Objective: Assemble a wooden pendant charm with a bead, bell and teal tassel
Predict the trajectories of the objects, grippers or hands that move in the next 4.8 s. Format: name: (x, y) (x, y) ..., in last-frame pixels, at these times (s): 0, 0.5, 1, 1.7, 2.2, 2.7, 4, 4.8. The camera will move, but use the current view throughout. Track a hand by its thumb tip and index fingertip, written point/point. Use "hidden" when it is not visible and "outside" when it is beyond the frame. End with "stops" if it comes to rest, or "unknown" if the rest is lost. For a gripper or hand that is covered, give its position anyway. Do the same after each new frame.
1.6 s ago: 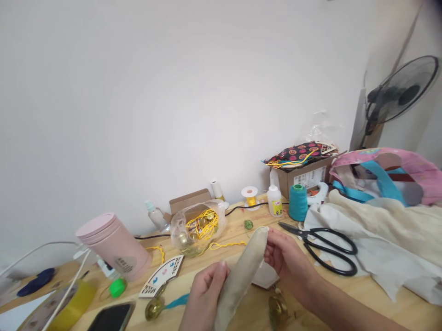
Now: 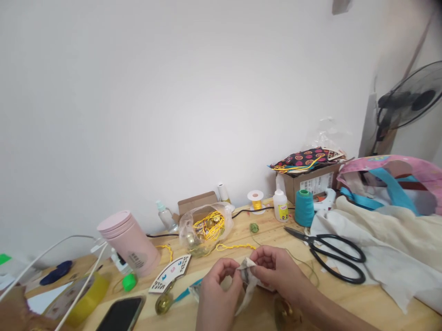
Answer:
left hand: (241, 270)/(241, 272) (241, 269)/(239, 272) (242, 266)/(238, 270) (237, 263)/(235, 264) (244, 269)/(236, 251) (240, 266)/(232, 256) (246, 269)/(240, 259) (242, 269)/(234, 250)
right hand: (248, 268)/(251, 264) (252, 268)/(254, 267) (252, 267)/(256, 265) (251, 268)/(245, 266) (249, 266)/(253, 275) (249, 260)/(254, 268) (247, 264)/(250, 272) (249, 260)/(244, 263)

